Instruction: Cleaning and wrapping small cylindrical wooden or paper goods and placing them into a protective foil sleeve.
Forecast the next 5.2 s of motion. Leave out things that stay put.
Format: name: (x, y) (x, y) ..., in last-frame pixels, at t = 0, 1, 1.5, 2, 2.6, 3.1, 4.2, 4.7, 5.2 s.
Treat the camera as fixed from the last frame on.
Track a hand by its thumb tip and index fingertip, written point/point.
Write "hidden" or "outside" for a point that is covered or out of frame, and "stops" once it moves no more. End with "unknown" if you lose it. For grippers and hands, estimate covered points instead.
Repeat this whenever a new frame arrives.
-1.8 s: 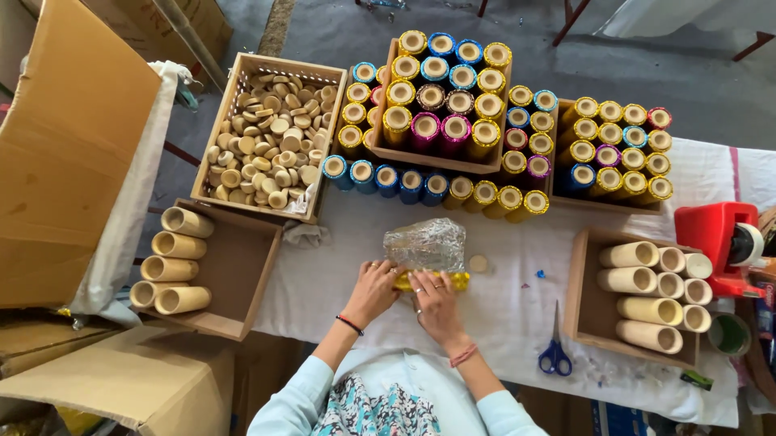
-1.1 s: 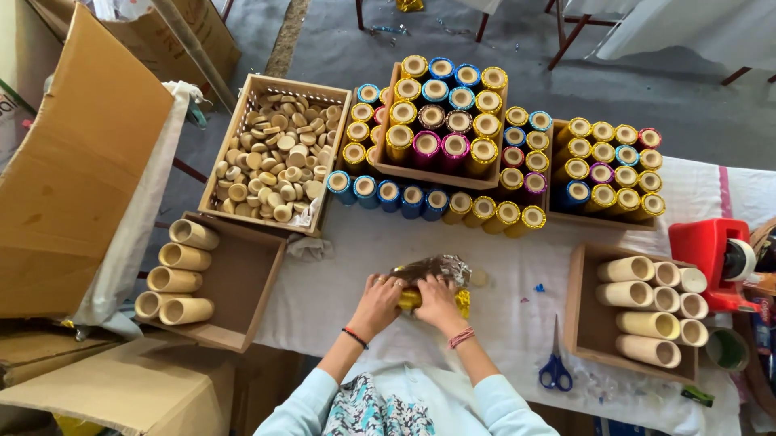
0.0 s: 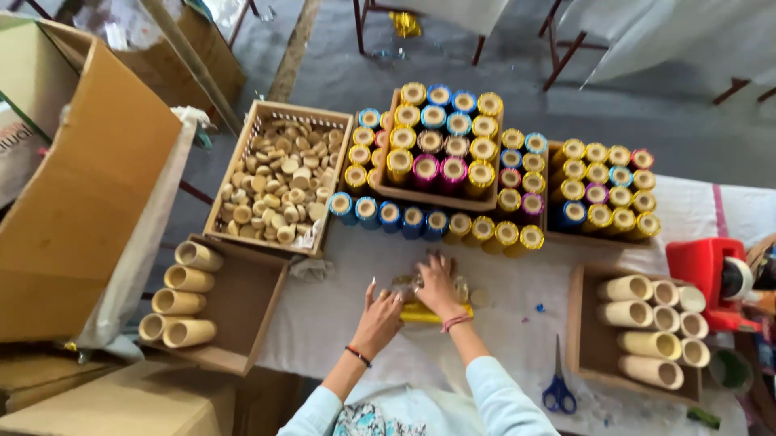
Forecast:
gold foil-wrapped tube: (429, 312) (436, 310) (437, 302) (436, 308) (421, 315) (414, 306) stops
left hand: (398, 318)/(403, 295) (406, 320)/(407, 287) (410, 322)/(408, 304) (408, 329)/(405, 299) (404, 329)/(419, 329) (414, 327)/(424, 320) stops
right hand: (415, 282)/(418, 261) (422, 317)/(418, 302) (422, 322)/(414, 303) (423, 328)/(418, 303) (428, 341)/(417, 317) (554, 350)/(569, 338) (742, 299)/(743, 302) (749, 294)/(751, 301) (761, 312)/outside

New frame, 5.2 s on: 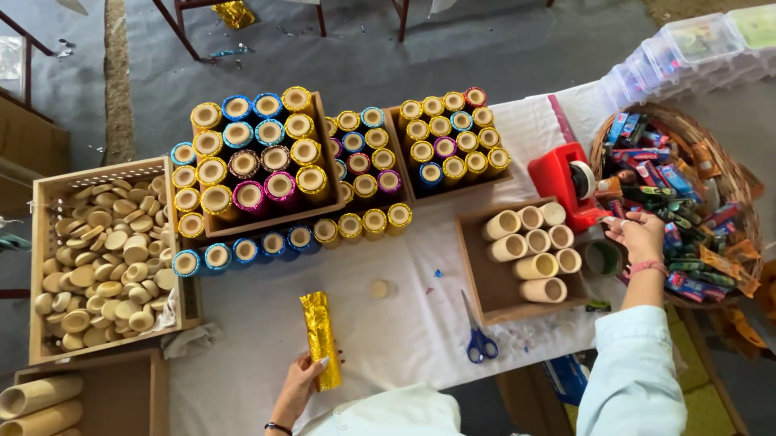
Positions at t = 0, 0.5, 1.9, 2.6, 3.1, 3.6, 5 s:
left hand: (326, 359)/(331, 349) (328, 356)/(333, 347) (339, 363)/(334, 349) stops
right hand: (613, 217)/(625, 213) (608, 221)/(625, 217) (335, 352)/(345, 340) (337, 355)/(345, 343) (333, 360)/(343, 350) (337, 353)/(349, 342) (337, 357)/(349, 344)

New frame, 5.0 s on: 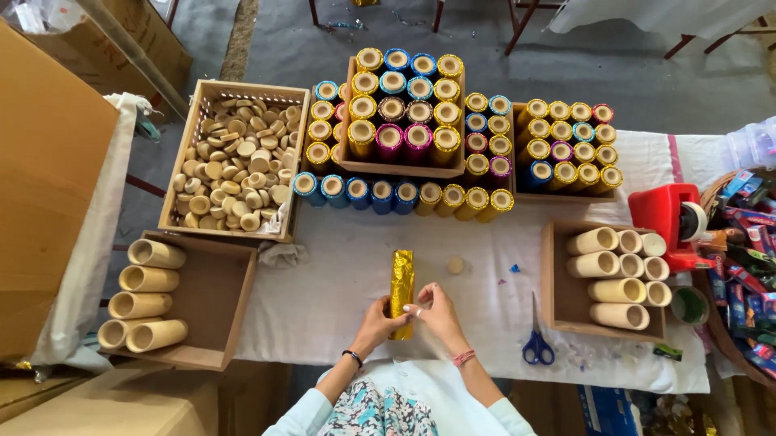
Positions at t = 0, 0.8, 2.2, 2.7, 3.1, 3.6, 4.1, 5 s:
gold foil-wrapped tube: (401, 293) (410, 288) (406, 278) (404, 281) (400, 284) stops
left hand: (410, 315)/(403, 302) (411, 309)/(402, 293) (409, 290)/(394, 263) (393, 273)/(401, 260) stops
right hand: (408, 305)/(421, 297) (409, 298)/(417, 274) (405, 290)/(412, 272) (404, 299)/(405, 289) (409, 280)/(416, 266) (406, 278)/(407, 273) (401, 277)/(406, 274) (401, 272)/(405, 273)

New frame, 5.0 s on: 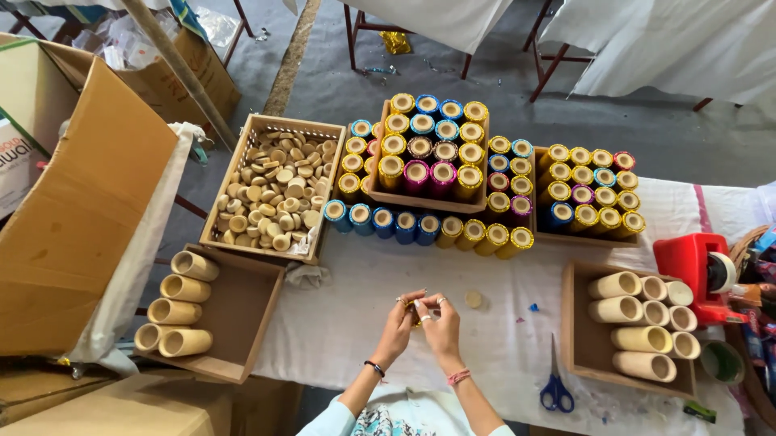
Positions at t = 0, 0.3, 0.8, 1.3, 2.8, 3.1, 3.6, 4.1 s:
gold foil-wrapped tube: (416, 314) (415, 310) (420, 309) (418, 315) (413, 310) (415, 309) (418, 312) (534, 272)
round wooden cap: (474, 299) (474, 299) (474, 299) (471, 302) (413, 304) (415, 304) (418, 311) (544, 270)
left hand: (413, 307)/(423, 294) (413, 312)/(422, 289) (415, 312)/(423, 292) (412, 312)/(423, 297) (410, 305)/(422, 303) (412, 304)/(424, 301) (387, 297)/(401, 286) (384, 295)/(398, 288)
right hand: (420, 303)/(424, 304) (421, 305)/(426, 304) (422, 312)/(425, 302) (464, 314)/(461, 297) (421, 330)/(415, 312) (423, 331)/(417, 311) (412, 327)/(428, 294) (523, 276)/(557, 258)

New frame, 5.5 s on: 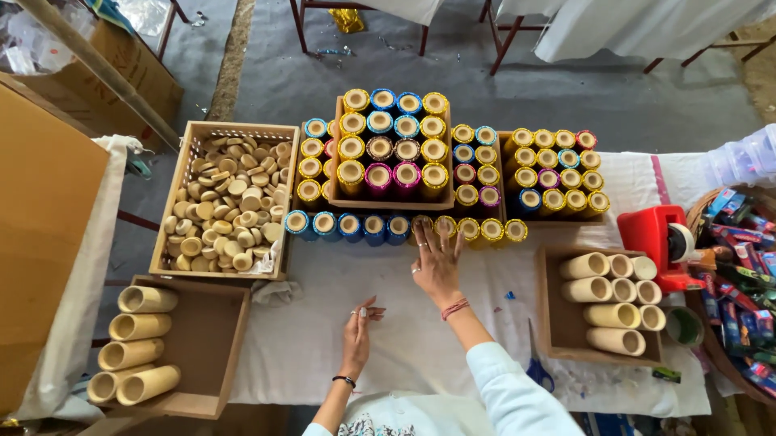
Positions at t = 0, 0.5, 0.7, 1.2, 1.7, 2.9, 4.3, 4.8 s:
round wooden cap: hidden hidden hidden hidden hidden hidden (236, 205) (284, 254)
left hand: (363, 309)/(374, 299) (364, 310)/(375, 300) (363, 310)/(375, 300) (362, 309)/(374, 300) (365, 313)/(376, 303) (345, 403)/(348, 393) (273, 225)/(274, 211) (310, 266)/(305, 262)
right hand: (420, 259)/(418, 223) (410, 258)/(417, 222) (409, 256)/(417, 222) (420, 259)/(419, 227) (419, 261)/(419, 226) (412, 310)/(421, 276) (413, 336)/(417, 315) (412, 335)/(417, 313)

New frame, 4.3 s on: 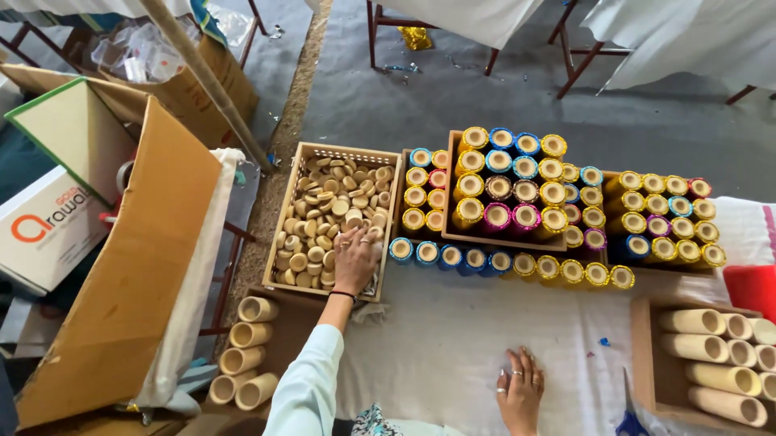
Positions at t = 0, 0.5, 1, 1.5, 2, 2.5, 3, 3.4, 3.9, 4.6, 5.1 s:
round wooden cap: (355, 230) (419, 289) (517, 350) (529, 366) stops
plain wooden tube: (727, 406) (727, 406) (727, 406) (729, 396) (548, 358) (553, 358) (553, 358) (553, 372) (552, 388) (536, 364) (563, 377)
small white cloth: (371, 314) (371, 314) (371, 314) (371, 314) (371, 314) (380, 314) (551, 395) (553, 353) (572, 360) (577, 345) (557, 341)
left hand: (373, 246)/(374, 233) (418, 294)/(413, 290) (497, 365)/(491, 335) (492, 378)/(485, 347) (494, 378)/(486, 350) (402, 334)/(383, 321) (531, 405)/(527, 396) (522, 383)/(504, 351) (566, 392)/(561, 372) (529, 350)/(540, 351) (578, 410)/(536, 347)
right hand: (504, 373)/(511, 351) (504, 371)/(512, 349) (558, 391)/(559, 373) (723, 403)/(747, 407) (559, 376)/(567, 369) (559, 391)/(572, 367) (555, 400)/(553, 379) (540, 378)/(542, 354) (573, 367)/(571, 355) (585, 365)/(574, 349) (568, 350)/(549, 337)

